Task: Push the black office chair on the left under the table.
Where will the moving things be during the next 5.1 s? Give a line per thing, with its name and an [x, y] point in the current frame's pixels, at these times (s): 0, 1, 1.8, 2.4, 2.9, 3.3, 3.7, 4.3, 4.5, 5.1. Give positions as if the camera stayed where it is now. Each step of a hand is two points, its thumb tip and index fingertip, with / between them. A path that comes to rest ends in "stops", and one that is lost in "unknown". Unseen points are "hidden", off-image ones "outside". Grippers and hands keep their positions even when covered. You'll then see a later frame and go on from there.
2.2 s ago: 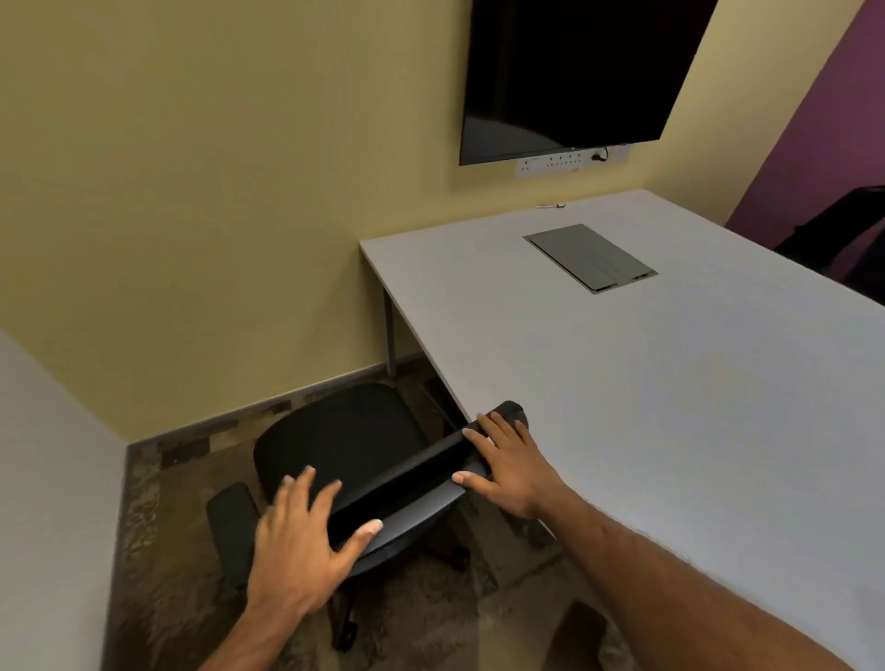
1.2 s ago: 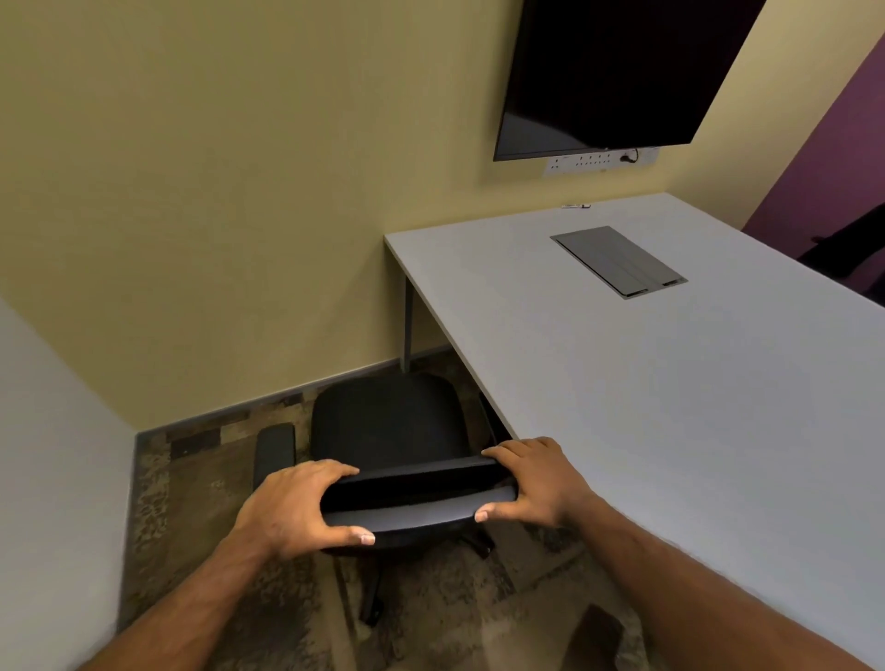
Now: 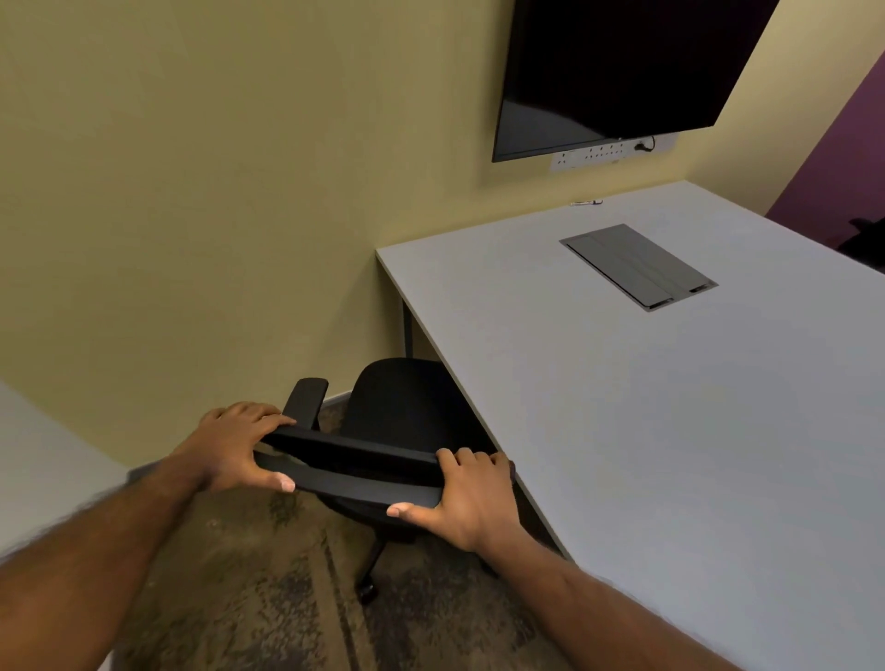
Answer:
black office chair with loop-top backrest: [387, 454] [303, 380] [303, 348] [320, 336] [343, 322] [366, 320] [373, 321] [353, 329] [359, 346] [443, 390]
left hand: [295, 482]/[294, 421] [220, 361]/[266, 323] [237, 316]/[265, 282] [271, 298]/[297, 266] [320, 287]/[341, 256] [349, 281]/[368, 250] [350, 277]/[369, 247] [379, 304]/[382, 266] [395, 331]/[399, 295] [447, 513]/[469, 466]
right hand: [391, 502]/[441, 457] [256, 419]/[331, 409] [236, 363]/[302, 375] [270, 345]/[327, 362] [326, 326]/[374, 339] [360, 320]/[405, 333] [359, 312]/[405, 326] [384, 319]/[403, 321] [398, 369]/[412, 337] outside/[569, 660]

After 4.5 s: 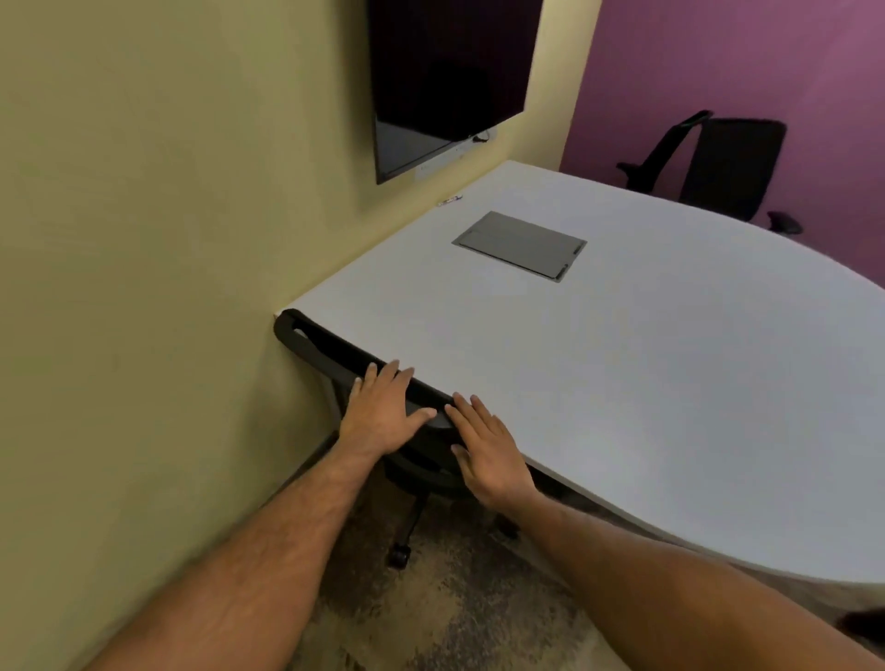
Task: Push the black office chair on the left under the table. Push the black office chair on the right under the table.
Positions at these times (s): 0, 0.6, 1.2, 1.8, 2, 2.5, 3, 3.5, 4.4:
black office chair with loop-top backrest: [415, 443] [387, 425] [387, 425] hidden hidden hidden hidden hidden hidden
left hand: [436, 406]/[410, 363] [599, 567]/[573, 505] outside/[789, 659] outside outside outside outside outside outside
right hand: [452, 444]/[448, 403] [733, 668]/[741, 623] outside outside outside outside outside outside outside

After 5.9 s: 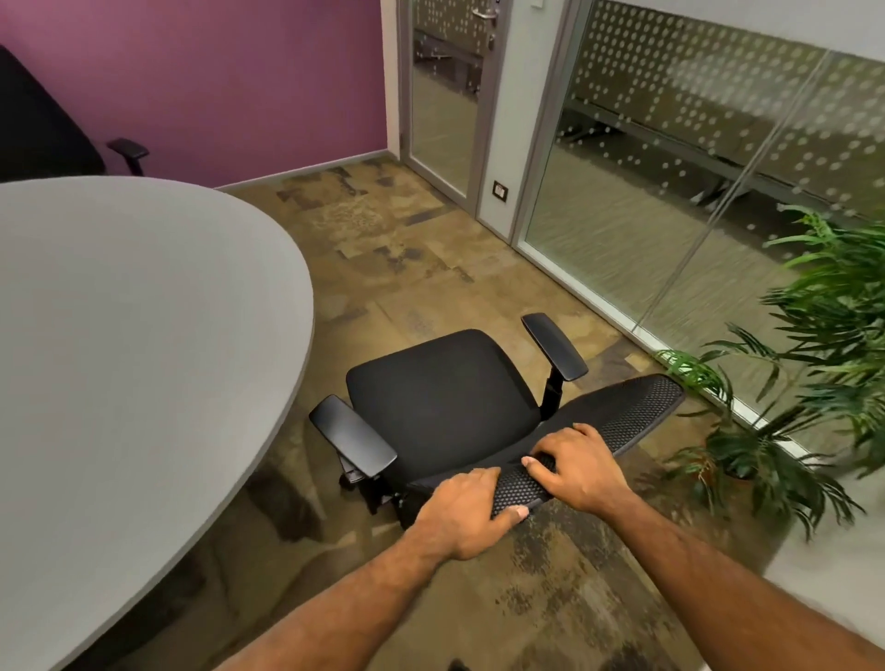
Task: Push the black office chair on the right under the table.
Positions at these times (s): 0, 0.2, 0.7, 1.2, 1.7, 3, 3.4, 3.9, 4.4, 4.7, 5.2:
black mesh-back office chair: [477, 429] [476, 441] [474, 470] hidden hidden hidden [296, 621] outside outside outside outside
left hand: [523, 506]/[497, 472] [546, 524]/[504, 484] [491, 530]/[483, 528] unknown
right hand: [525, 457]/[534, 460] [535, 476]/[539, 473] [585, 450]/[608, 429] unknown

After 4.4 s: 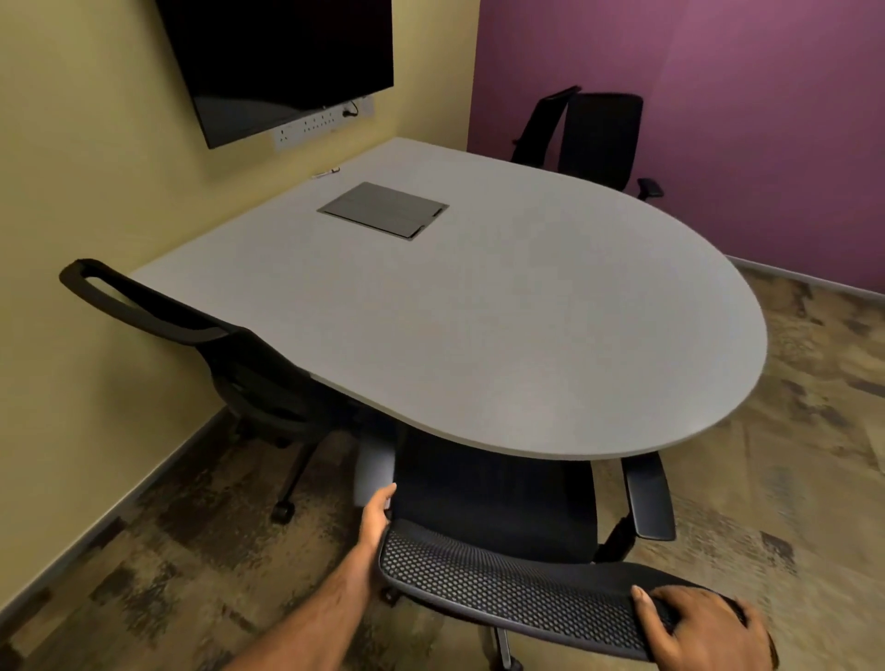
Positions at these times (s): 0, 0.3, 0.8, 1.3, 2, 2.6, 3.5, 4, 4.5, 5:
black mesh-back office chair: [505, 546] [492, 543] [491, 537] [502, 531] [523, 541] [559, 548] [602, 563] [588, 560] [561, 545] [565, 554]
left hand: [407, 487]/[423, 499] [398, 464]/[416, 487] [398, 437]/[425, 475] [430, 433]/[418, 458] [500, 544]/[482, 465] [575, 584]/[515, 536] [597, 584]/[539, 528] [545, 547]/[510, 493] [507, 513]/[479, 470] [528, 540]/[483, 494]
right hand: [628, 573]/[637, 599] [611, 567]/[613, 593] [626, 556]/[633, 593] [633, 525]/[640, 554] [610, 565]/[632, 535] [672, 576]/[690, 538] [692, 584]/[724, 558] [648, 566]/[688, 548] [622, 541]/[669, 533] [640, 541]/[679, 522]

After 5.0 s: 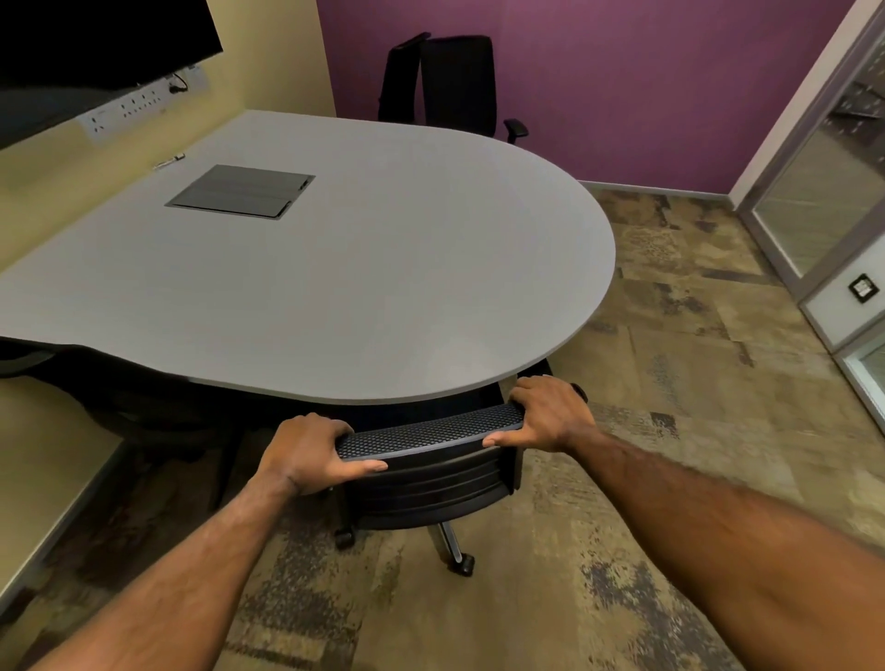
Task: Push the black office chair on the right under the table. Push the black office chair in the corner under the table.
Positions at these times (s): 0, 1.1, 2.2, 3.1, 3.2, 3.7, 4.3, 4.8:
black mesh-back office chair: [429, 468] [368, 451] [343, 470] [390, 476] [390, 476] [390, 476] hidden hidden
left hand: [385, 464]/[355, 440] [308, 438]/[304, 399] [268, 461]/[280, 423] [441, 397]/[434, 382] [488, 386]/[474, 373] [615, 374]/[598, 362] [669, 311]/[655, 309] [672, 253]/[662, 256]
right hand: [484, 437]/[524, 415] [415, 422]/[455, 403] [375, 458]/[425, 431] [535, 405]/[552, 400] [575, 400]/[587, 397] [736, 398]/[744, 399] [776, 341]/[782, 344] [773, 277]/[777, 281]

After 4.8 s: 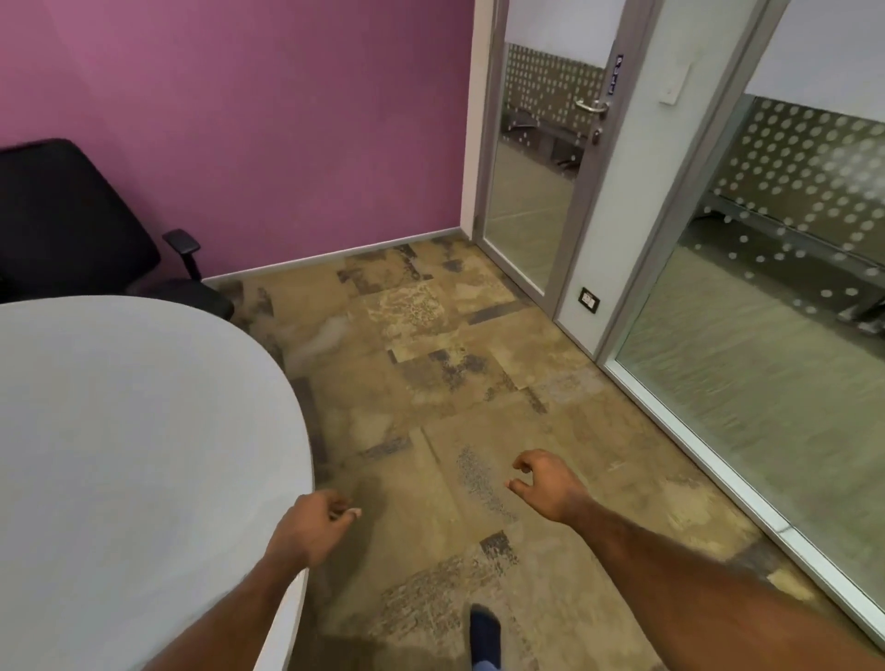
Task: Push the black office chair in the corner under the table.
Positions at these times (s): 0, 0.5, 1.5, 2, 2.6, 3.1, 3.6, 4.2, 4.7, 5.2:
black padded office chair with loop-top backrest: [76, 242] [76, 242] [76, 242] [76, 242] [76, 242] [76, 242] [76, 242] [77, 236] [86, 227] [103, 225]
left hand: [361, 509]/[353, 506] [356, 365]/[356, 370] [293, 261]/[296, 263] [244, 239]/[245, 243] [198, 223]/[197, 228] [167, 201]/[164, 207] [144, 200]/[138, 205] [71, 156]/[61, 162] [35, 126]/[23, 130] [76, 133]/[60, 143]
right hand: [505, 480]/[514, 470] [474, 337]/[480, 336] [362, 215]/[367, 220] [314, 182]/[322, 186] [249, 164]/[253, 166] [195, 155]/[197, 157] [127, 147]/[127, 150] [38, 144]/[38, 149] [53, 141]/[53, 144] [44, 134]/[49, 141]

